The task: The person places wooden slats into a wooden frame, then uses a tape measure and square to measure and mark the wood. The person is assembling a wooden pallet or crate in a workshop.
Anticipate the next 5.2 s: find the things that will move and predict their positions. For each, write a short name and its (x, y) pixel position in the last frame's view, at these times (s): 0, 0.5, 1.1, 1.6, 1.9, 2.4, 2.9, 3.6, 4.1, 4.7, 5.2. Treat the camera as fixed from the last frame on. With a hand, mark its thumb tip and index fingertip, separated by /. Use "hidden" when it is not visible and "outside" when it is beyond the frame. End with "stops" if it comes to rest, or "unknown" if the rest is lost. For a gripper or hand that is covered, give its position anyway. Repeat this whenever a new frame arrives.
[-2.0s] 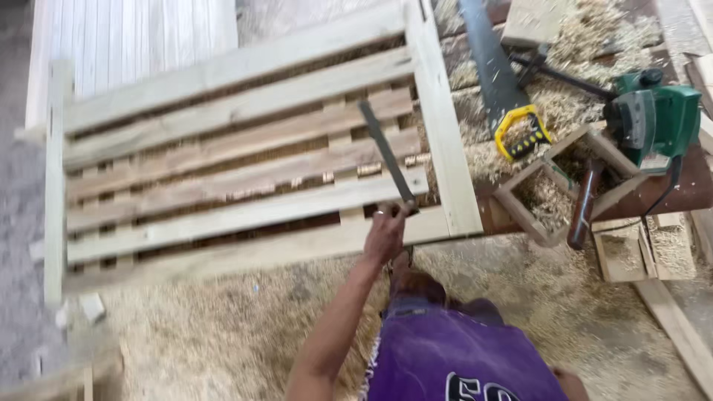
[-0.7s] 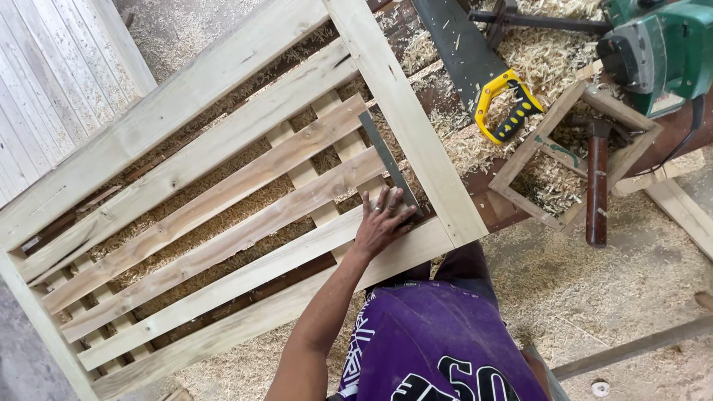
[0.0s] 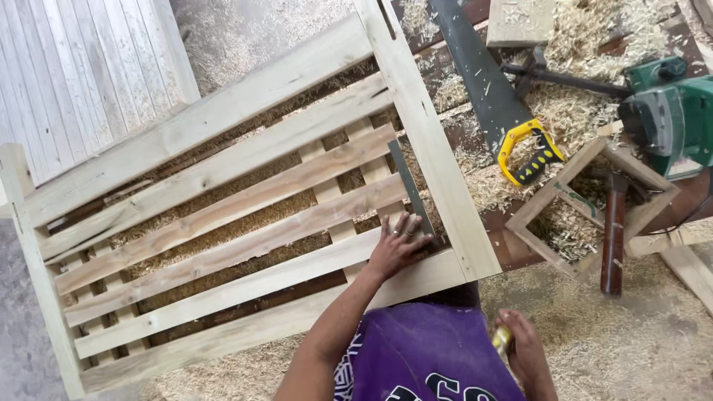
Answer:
yellow tape measure: (501, 338) (488, 260) (488, 261) (486, 260) (486, 260) (486, 260) (481, 263) (484, 263) (483, 263) (478, 252) (474, 249)
right hand: (507, 309)/(498, 308) (489, 244)/(493, 235) (478, 253)/(487, 245) (476, 253)/(484, 245) (477, 250)/(484, 242) (477, 248)/(485, 241) (471, 253)/(480, 244) (472, 256)/(481, 246) (471, 255)/(481, 244) (466, 249)/(488, 226) (486, 264)/(507, 246)

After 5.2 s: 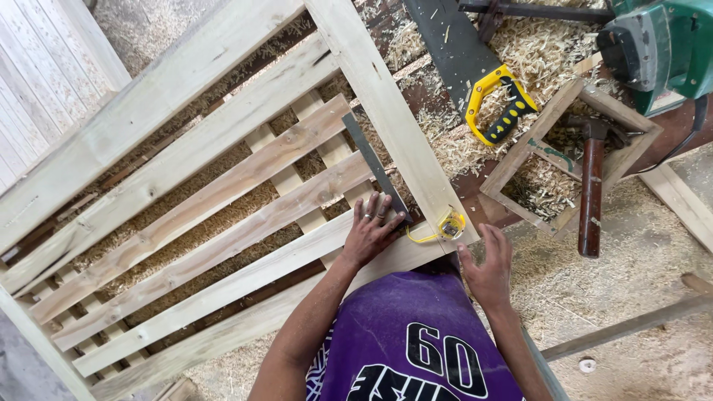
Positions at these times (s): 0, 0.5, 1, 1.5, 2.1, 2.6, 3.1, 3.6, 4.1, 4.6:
metal try square with dark handle: (375, 167) (324, 179) (349, 142) (355, 139) (361, 138) (359, 137) (372, 171) (387, 139) (379, 132) (401, 119)
left hand: (398, 233)/(403, 215) (318, 205)/(318, 191) (319, 98)/(321, 97) (327, 100)/(322, 84) (331, 99)/(326, 85) (327, 96)/(323, 82) (363, 154)/(363, 133) (334, 161)/(317, 140) stops
right hand: (460, 246)/(481, 224) (487, 269)/(502, 255) (494, 308)/(509, 296) (484, 306)/(491, 295) (482, 324)/(495, 316) (488, 307)/(494, 300) (409, 219)/(415, 212) (411, 156)/(406, 169) (407, 157)/(405, 171) (419, 149)/(414, 163)

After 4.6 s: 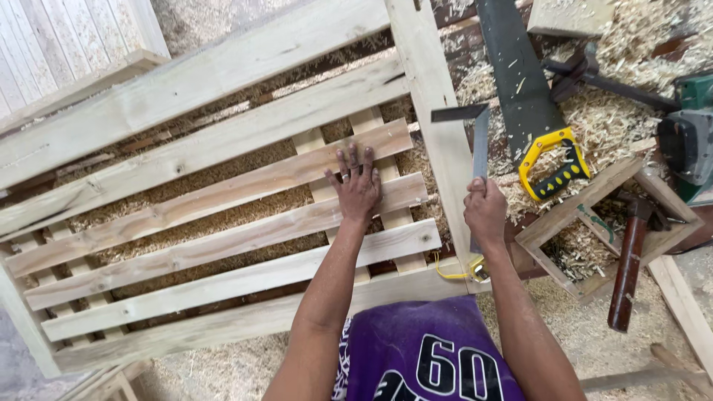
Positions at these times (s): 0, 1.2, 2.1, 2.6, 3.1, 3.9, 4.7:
metal try square with dark handle: (480, 150) (480, 200) (421, 226) (297, 212) (314, 276) (519, 77) (519, 77)
yellow tape measure: (480, 270) (480, 270) (480, 270) (480, 270) (480, 270) hidden (438, 282)
tan wooden slat with orange grain: (212, 200) (227, 202) stops
pinkish wooden slat: (227, 243) (236, 240) (243, 242) stops
left hand: (377, 168)/(368, 147) (377, 167)/(368, 144) (383, 217)/(383, 207) (258, 262)/(263, 257) (316, 322)/(323, 317) (661, 372)/(644, 301) (441, 298)/(446, 297)
right hand: (474, 179)/(465, 191) (487, 224)/(481, 237) (447, 255)/(448, 245) (473, 371)/(465, 354) (535, 399)/(533, 387) (610, 346)/(615, 310) (495, 204)/(490, 183)

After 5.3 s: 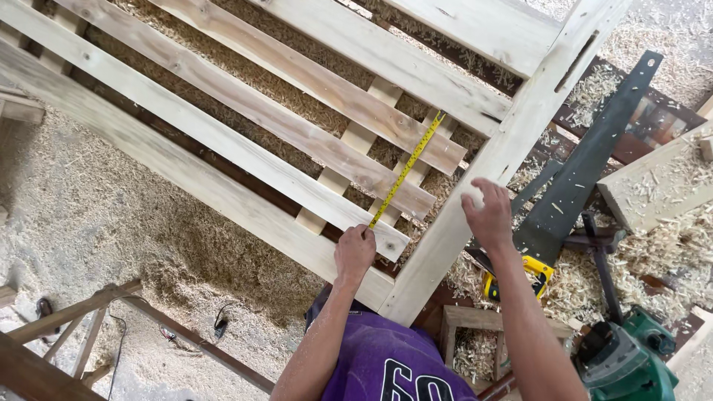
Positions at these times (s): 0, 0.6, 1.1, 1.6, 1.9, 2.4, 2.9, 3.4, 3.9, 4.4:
yellow tape measure: (373, 223) (345, 257) (345, 260) (346, 257) (346, 258) (343, 259) (342, 259) (361, 234) (368, 226) (354, 241)
tan wooden slat with orange grain: (312, 78) (341, 92) (357, 102) (366, 104) (365, 106) (367, 109) (367, 111) (363, 125) stops
left hand: (369, 231)/(368, 232) (340, 261)/(340, 262) (337, 264)/(337, 264) (340, 261)/(339, 262) (339, 261)/(338, 261) (337, 262)/(336, 263) (337, 261)/(336, 262) (354, 239)/(354, 240) (365, 227)/(365, 229) (350, 243)/(350, 247)
right hand: (466, 198)/(474, 183) (447, 178)/(457, 155) (451, 178)/(461, 157) (451, 176)/(462, 154) (450, 176)/(462, 157) (448, 177)/(460, 159) (448, 176)/(461, 159) (445, 180)/(458, 161) (448, 182)/(461, 165) (451, 178)/(465, 159)

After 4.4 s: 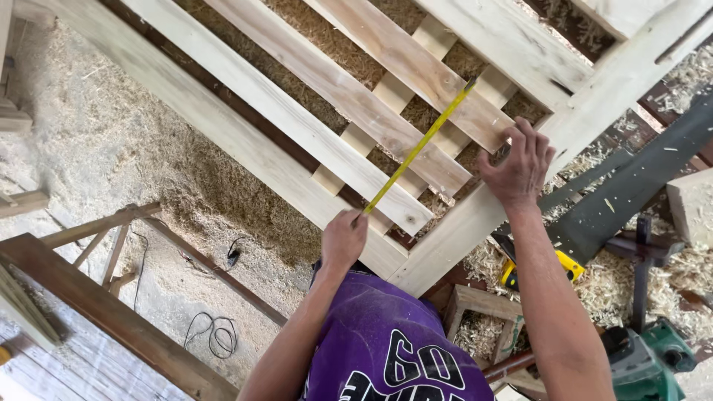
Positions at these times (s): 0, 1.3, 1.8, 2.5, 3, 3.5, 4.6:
yellow tape measure: (367, 211) (327, 257) (305, 282) (308, 274) (311, 272) (314, 262) (321, 252)
pinkish wooden slat: (334, 89) (334, 89) (334, 89) (334, 89) (334, 89) (334, 89) (347, 134)
pale white wooden slat: (278, 111) (278, 150) (268, 157) stops
left hand: (364, 215)/(363, 219) (321, 261)/(323, 260) (296, 291)/(300, 289) (298, 281)/(304, 279) (301, 280)/(306, 279) (308, 269)/(308, 267) (315, 258)/(317, 256)
right hand: (485, 150)/(506, 129) (406, 221)/(421, 198) (409, 214)/(419, 193) (413, 211)/(421, 192) (413, 210)/(423, 191) (447, 195)/(461, 179) (443, 184)/(457, 165)

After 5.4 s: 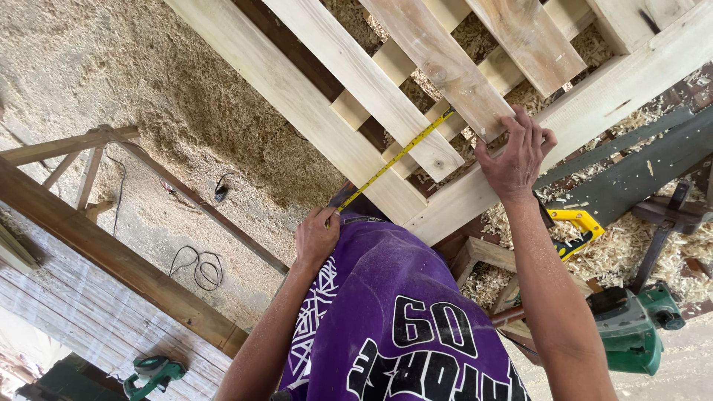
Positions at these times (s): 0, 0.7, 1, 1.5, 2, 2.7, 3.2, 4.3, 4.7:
yellow tape measure: (341, 208) (342, 212) (376, 177) (380, 175) (377, 177) (376, 178) (354, 184) (429, 143) (429, 145)
tan wooden slat with orange grain: (521, 31) (521, 31) (521, 31) (521, 31) outside outside outside stops
pinkish wooden slat: (432, 53) (418, 10) stops
left hand: (335, 213)/(334, 213) (337, 213)/(336, 209) (370, 182)/(367, 182) (375, 180)/(373, 180) (372, 181)/(370, 181) (370, 181)/(367, 182) (349, 192)/(347, 191) (425, 147)/(422, 152) (426, 149)/(423, 151)
right hand: (483, 142)/(505, 123) (485, 145)/(508, 121) (478, 148)/(506, 124) (538, 106)/(568, 78) (532, 101)/(560, 79) (531, 102)/(557, 77) (482, 152)/(519, 119) (482, 154)/(513, 127) (482, 154)/(509, 128)

